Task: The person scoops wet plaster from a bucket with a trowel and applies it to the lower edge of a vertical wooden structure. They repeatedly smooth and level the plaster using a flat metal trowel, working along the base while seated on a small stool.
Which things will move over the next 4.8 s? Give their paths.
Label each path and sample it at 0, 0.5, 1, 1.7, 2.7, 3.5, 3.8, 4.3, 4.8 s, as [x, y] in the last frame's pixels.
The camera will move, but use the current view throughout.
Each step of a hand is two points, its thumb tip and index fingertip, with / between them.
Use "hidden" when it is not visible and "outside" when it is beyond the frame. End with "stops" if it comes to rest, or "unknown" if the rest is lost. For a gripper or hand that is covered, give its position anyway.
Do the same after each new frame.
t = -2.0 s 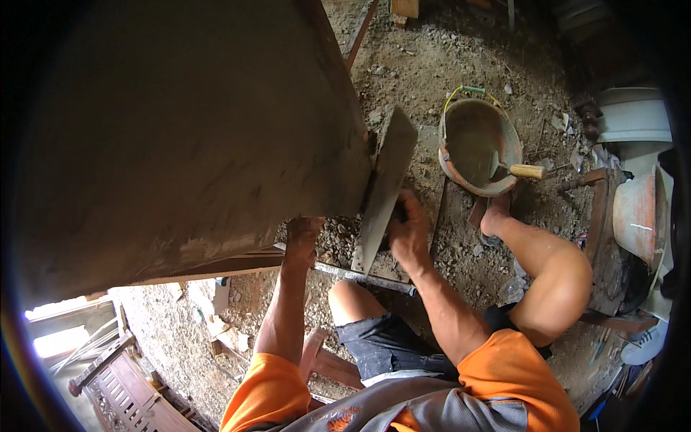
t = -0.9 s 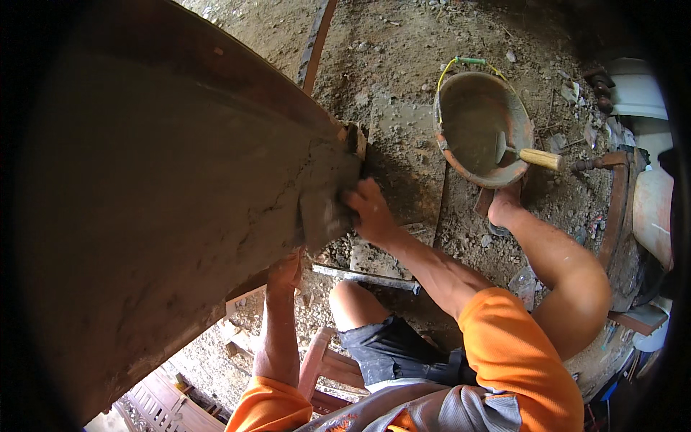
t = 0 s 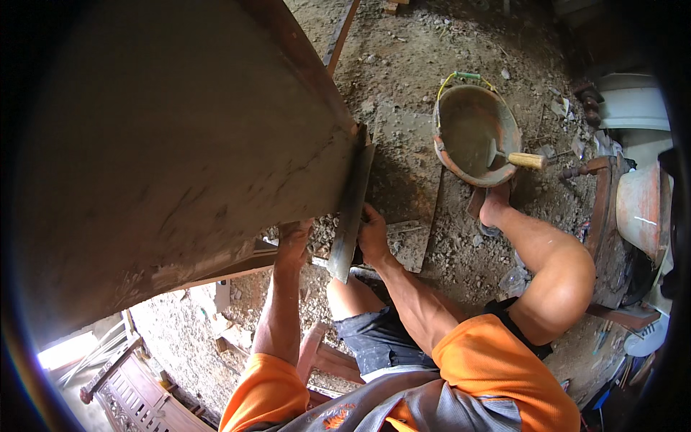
flat rectangular metal trowel: [352, 212] [348, 205] [339, 201] [334, 208] [325, 206] [326, 191] [344, 178] [349, 184] [313, 230]
left hand: [312, 215]/[300, 203] [313, 213]/[306, 200] [312, 210]/[313, 208] [314, 212]/[314, 210] [310, 213]/[314, 200] [312, 206]/[316, 196] [311, 204]/[314, 197] [310, 204]/[312, 197] [305, 211]/[318, 205]
right hand: [348, 216]/[347, 205] [344, 212]/[342, 198] [338, 220]/[332, 193] [337, 229]/[328, 207] [327, 246]/[340, 220] [329, 222]/[349, 206] [337, 200]/[355, 194] [341, 201]/[355, 199] [323, 252]/[322, 241]

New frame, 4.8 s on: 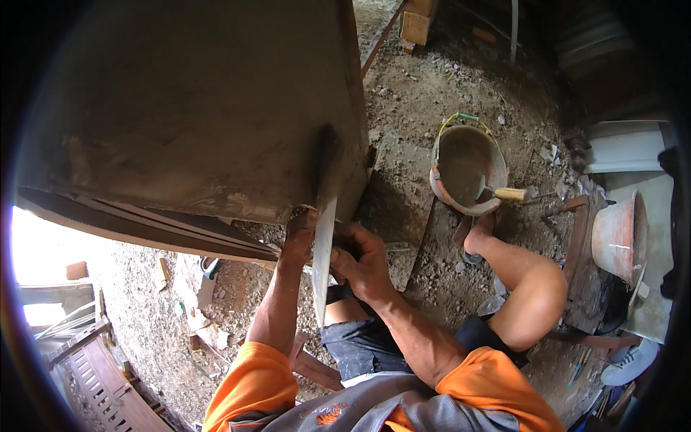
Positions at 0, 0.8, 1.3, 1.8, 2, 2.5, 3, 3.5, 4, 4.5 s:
flat rectangular metal trowel: [326, 225] [336, 200] [349, 217] [304, 193] [321, 209] [322, 163] [358, 201] [352, 211] [343, 227] [348, 226]
right hand: [333, 245]/[331, 236] [343, 214]/[338, 209] [358, 219]/[352, 223] [316, 236]/[330, 208] [330, 244]/[341, 225] [345, 211]/[361, 191] [353, 230]/[367, 219] [342, 228]/[353, 227] [346, 221]/[345, 227] [353, 220]/[349, 228]

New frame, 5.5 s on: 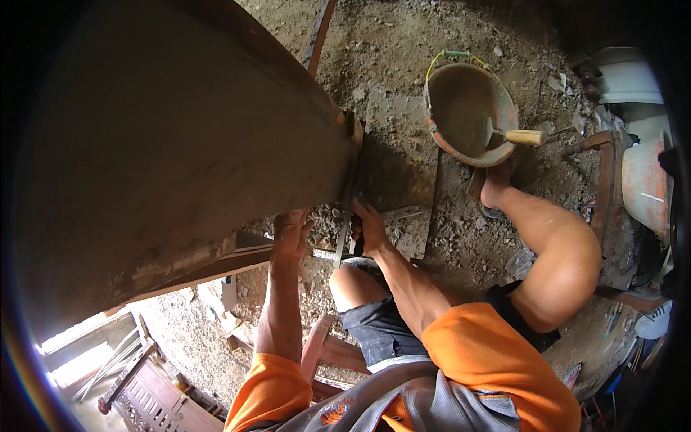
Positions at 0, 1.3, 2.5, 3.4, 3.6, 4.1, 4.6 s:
flat rectangular metal trowel: [349, 197] [348, 194] [345, 200] [341, 236] [339, 239] [333, 203] [344, 203]
left hand: [292, 203]/[296, 195] [291, 217]/[291, 205] [291, 212]/[284, 201] stops
right hand: [353, 200]/[352, 206] [347, 196]/[349, 201] [349, 197]/[343, 200] [349, 226]/[343, 240] [348, 229]/[339, 242] [331, 215]/[328, 222] [351, 197]/[345, 209]

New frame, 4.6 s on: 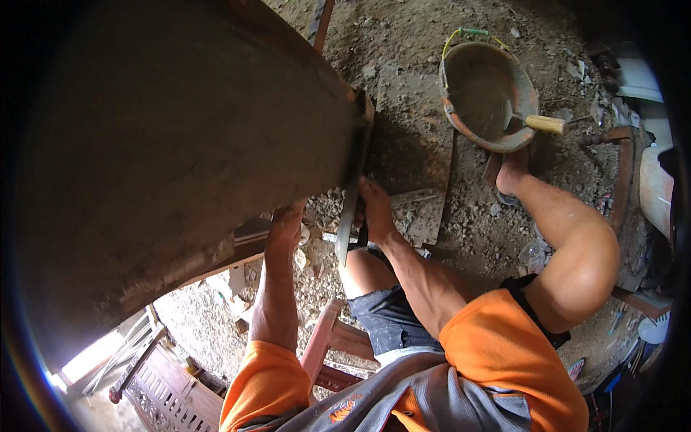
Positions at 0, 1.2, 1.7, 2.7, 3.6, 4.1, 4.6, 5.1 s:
flat rectangular metal trowel: [354, 186] [344, 250] [338, 215] [347, 188] [366, 190] [377, 190] [481, 112] [463, 82]
right hand: [362, 179]/[355, 192] [349, 243]/[346, 255] [344, 208]/[340, 217] [349, 189]/[347, 194] [368, 182]/[366, 194] [389, 174]/[382, 189] [497, 103]/[475, 90] [475, 82]/[470, 78]

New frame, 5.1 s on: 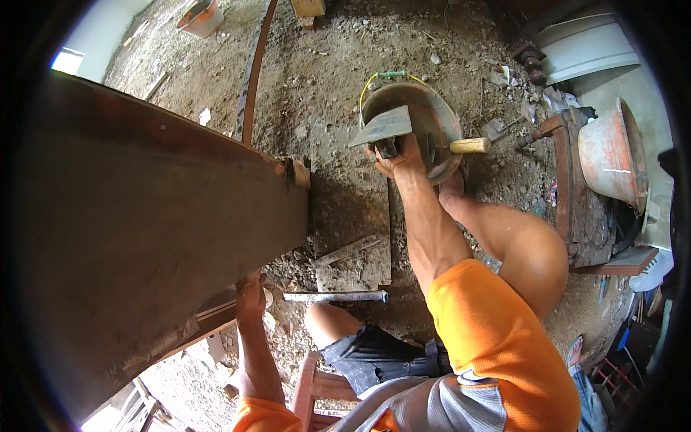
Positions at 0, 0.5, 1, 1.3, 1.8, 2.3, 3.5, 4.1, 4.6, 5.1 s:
flat rectangular metal trowel: [384, 127] [351, 226] [304, 244] [299, 253] [303, 254] [314, 240] [383, 143] [409, 170] [336, 249] [299, 240]
left hand: [250, 266]/[245, 256] [260, 263]/[256, 254] [259, 256]/[256, 245] [260, 256]/[254, 245] [256, 258]/[250, 249] [259, 260]/[249, 250] [251, 267]/[245, 258] [252, 260]/[249, 252] [260, 256]/[257, 245] [258, 256]/[254, 243]
right hand: [396, 124]/[390, 122] [363, 219]/[346, 225] [311, 245]/[309, 253] [304, 255]/[302, 259] [311, 249]/[307, 256] [319, 225]/[315, 238] [391, 126]/[378, 129] [417, 159]/[399, 158] [342, 241]/[335, 246] [301, 245]/[299, 244]

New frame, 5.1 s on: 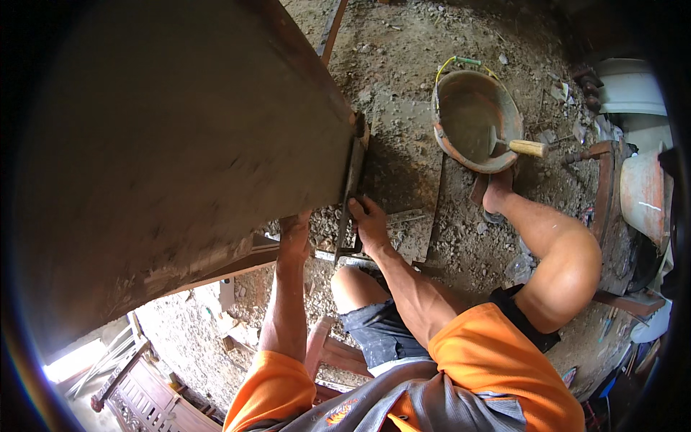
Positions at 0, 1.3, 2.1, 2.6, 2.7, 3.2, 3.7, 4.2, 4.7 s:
flat rectangular metal trowel: [349, 197] [352, 197] [482, 180] [539, 221] [552, 226] [599, 233] [575, 93] [486, 131] [500, 133]
left hand: [304, 204]/[299, 192] [297, 203]/[296, 198] [289, 203]/[302, 190] [276, 199]/[293, 185] [271, 199]/[293, 185] [272, 189]/[293, 185] [266, 199]/[289, 185] [264, 208]/[288, 189] [260, 211]/[285, 193]
right hand: [350, 202]/[347, 201] [353, 201]/[348, 204] [495, 177]/[477, 164] [559, 222]/[537, 197] [573, 229]/[549, 201] [619, 242]/[598, 206] [598, 84]/[570, 75] [482, 120]/[485, 126] [498, 127]/[502, 130]

